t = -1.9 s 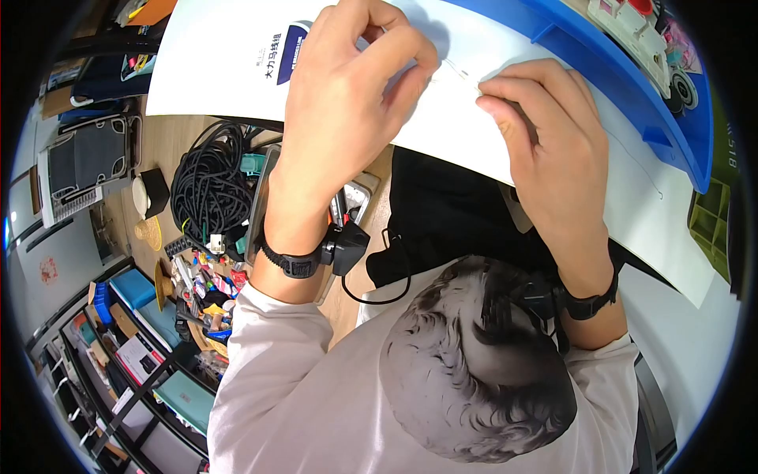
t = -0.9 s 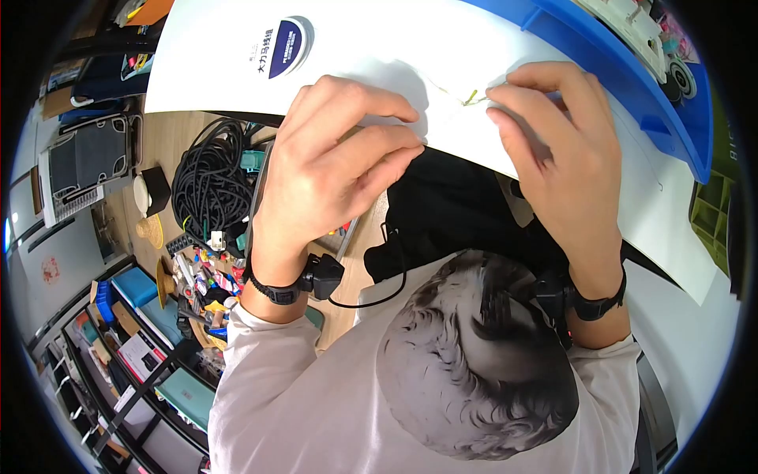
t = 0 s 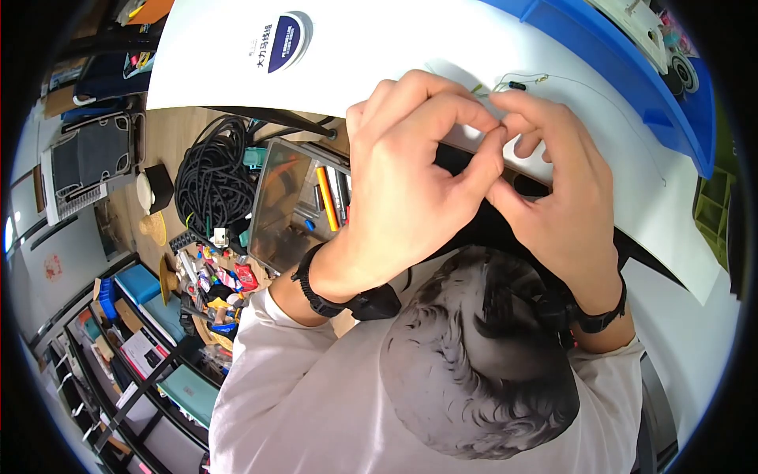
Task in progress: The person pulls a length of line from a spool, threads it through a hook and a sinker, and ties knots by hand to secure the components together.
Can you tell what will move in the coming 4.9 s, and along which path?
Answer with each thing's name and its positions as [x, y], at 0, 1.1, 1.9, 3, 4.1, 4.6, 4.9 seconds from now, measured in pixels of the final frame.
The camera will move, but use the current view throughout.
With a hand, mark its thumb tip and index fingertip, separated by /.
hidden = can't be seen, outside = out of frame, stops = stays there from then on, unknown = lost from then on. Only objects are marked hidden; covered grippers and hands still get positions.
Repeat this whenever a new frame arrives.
fishing line rig with black sinker and hooks: [515, 85] [517, 88] [516, 88] [515, 86] [516, 93] [516, 101] [518, 102]
left hand: [486, 141]/[481, 126] [470, 83]/[468, 62] [460, 94]/[455, 73] [455, 91]/[452, 72] [454, 89]/[450, 73] [464, 93]/[454, 75] [502, 106]/[503, 86]
right hand: [500, 160]/[496, 104] [560, 116]/[557, 75] [556, 156]/[545, 111] [535, 85]/[531, 67] [558, 119]/[561, 112] [572, 136]/[572, 128] [562, 148]/[564, 138]

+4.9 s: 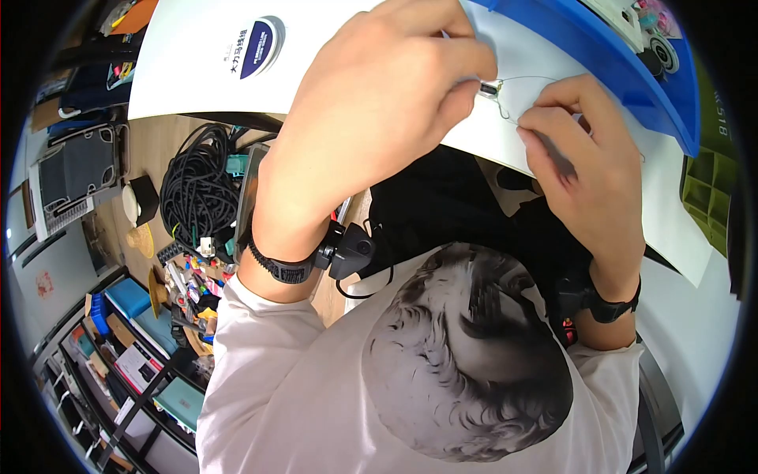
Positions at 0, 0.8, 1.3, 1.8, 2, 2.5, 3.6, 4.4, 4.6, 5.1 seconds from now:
fishing line rig with black sinker and hooks: [489, 90] [487, 106] [491, 110] [493, 108] [490, 105] [488, 104] [489, 113] stops
left hand: [472, 94]/[472, 75] [438, 99]/[440, 83] [470, 116]/[478, 101] [462, 126]/[470, 112] [459, 132]/[477, 115] [462, 144]/[489, 126] [452, 147]/[481, 128] [445, 133]/[454, 111] [447, 121]/[458, 103] [431, 116]/[444, 86]
right hand: [538, 134]/[539, 123] [536, 136]/[530, 128] [537, 127]/[529, 117] [541, 120]/[539, 107] [525, 126]/[523, 115] [523, 142]/[529, 138] [527, 135]/[540, 134] [510, 141]/[518, 136] [511, 139]/[520, 133] [514, 133]/[520, 131]

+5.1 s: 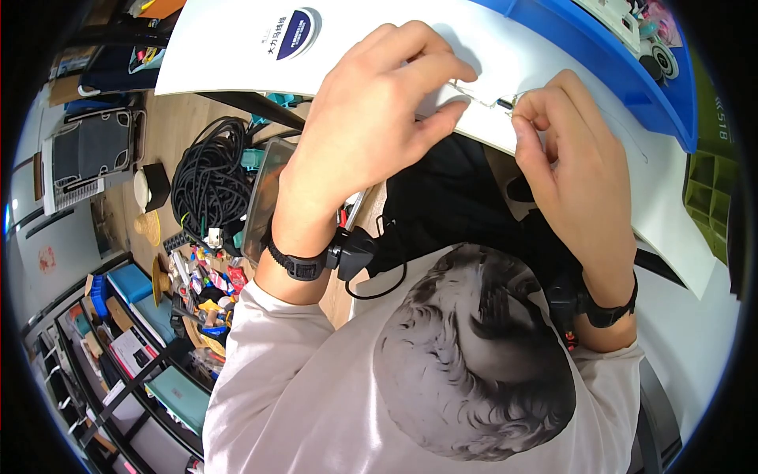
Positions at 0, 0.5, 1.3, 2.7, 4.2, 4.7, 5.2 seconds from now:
fishing line rig with black sinker and hooks: [505, 104] [501, 104] [501, 102] [489, 101] [496, 101] [473, 91] [470, 86]
left hand: [451, 105]/[464, 78] [424, 92]/[429, 73] [440, 89]/[441, 80] [432, 79]/[430, 66] [435, 80]/[431, 66] [439, 80]/[433, 68] [451, 87]/[446, 68]
right hand: [525, 122]/[531, 120] [497, 146]/[502, 143] [503, 141]/[514, 138] [508, 101]/[511, 83] [498, 107]/[494, 92] [486, 79]/[480, 76] [483, 84]/[476, 73]

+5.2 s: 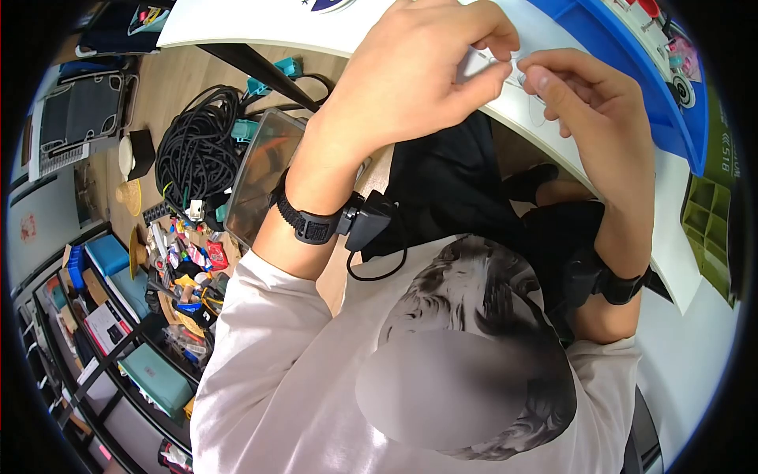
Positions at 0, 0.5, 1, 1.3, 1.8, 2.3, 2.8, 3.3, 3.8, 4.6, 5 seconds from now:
fishing line rig with black sinker and hooks: [518, 73] [523, 75] [518, 82] [517, 83] [515, 81] [519, 84] [517, 82] [519, 85] [524, 84] [524, 82] [531, 84]
left hand: [501, 71]/[499, 51] [520, 79]/[514, 51] [504, 73]/[496, 55] [497, 76]/[496, 63] [493, 77]/[497, 66] [501, 76]/[505, 61] [499, 84]/[502, 71] [498, 83]/[507, 71] [492, 98]/[497, 88] [491, 91]/[499, 80] [496, 87]/[501, 65]
right hand: [531, 75]/[522, 63] [535, 78]/[527, 61] [526, 99]/[530, 81] [527, 95]/[529, 85] [525, 85]/[525, 73] [527, 88]/[529, 80] [530, 83]/[531, 75] [530, 75]/[532, 68] [541, 74]/[543, 66] [538, 71]/[540, 62] [552, 83]/[551, 79]

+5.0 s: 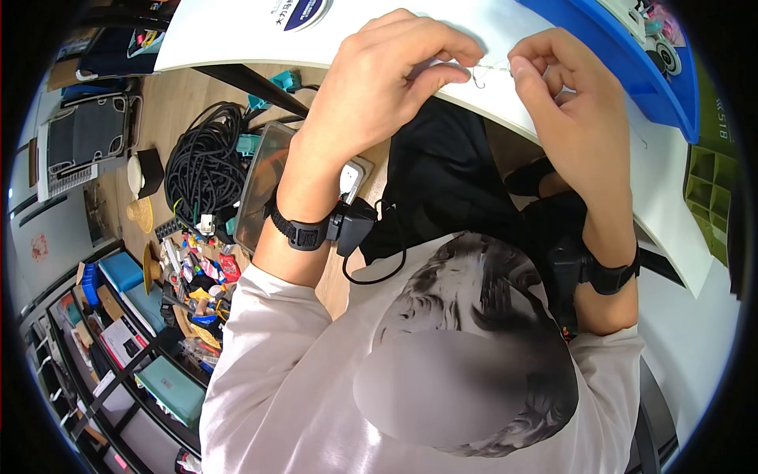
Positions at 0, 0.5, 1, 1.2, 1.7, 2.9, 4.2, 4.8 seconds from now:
fishing line rig with black sinker and hooks: [497, 69] [494, 75] [497, 74] [512, 75] [518, 76] [518, 76] [514, 66] [511, 64]
left hand: [463, 77]/[464, 54] [447, 58]/[453, 56] [427, 63]/[433, 64] [423, 69]/[433, 73] [430, 67]/[437, 52] [457, 65]/[450, 55] [461, 69]/[458, 61] [453, 69]/[460, 56]
right hand: [519, 65]/[519, 61] [516, 97]/[520, 91] [520, 96]/[530, 94] [534, 87]/[536, 84] [541, 106]/[538, 80] [525, 62]/[525, 56] [534, 14]/[526, 18] [579, 59]/[579, 35]

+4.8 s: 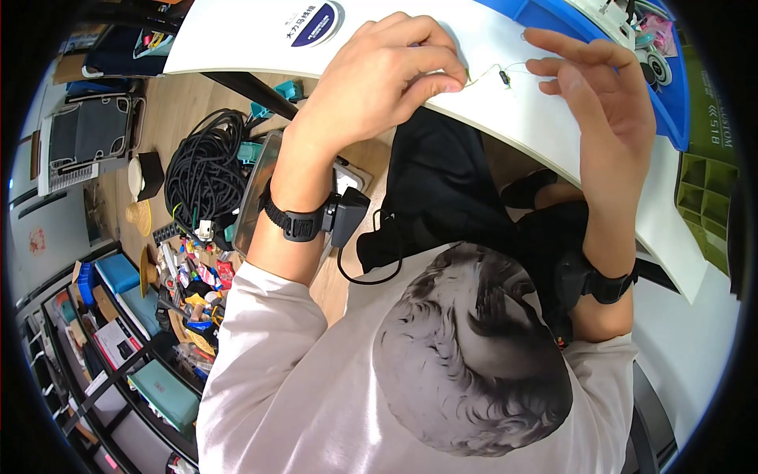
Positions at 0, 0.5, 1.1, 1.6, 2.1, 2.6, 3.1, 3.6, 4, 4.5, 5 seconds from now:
fishing line rig with black sinker and hooks: [505, 78] [505, 78] [506, 78] [527, 98] [530, 105] [530, 106] [530, 106] [526, 106] [528, 107] [529, 108] [537, 107]
left hand: [449, 84]/[457, 71] [478, 83]/[481, 72] [470, 75]/[487, 66] [468, 77]/[485, 67] [469, 65]/[488, 52] [466, 66]/[484, 48] [469, 66]/[484, 54] [463, 67]/[478, 62] [459, 68]/[473, 64] [457, 65]/[474, 63] [464, 64]/[483, 58]
right hand: [569, 72]/[570, 49] [559, 125]/[557, 118] [583, 139]/[587, 117] [610, 169]/[616, 145] [612, 187]/[614, 167] [600, 198]/[596, 179] [634, 229]/[632, 213] [633, 169]/[633, 147] [651, 202]/[650, 182] [661, 210]/[661, 193] [643, 190]/[652, 165]

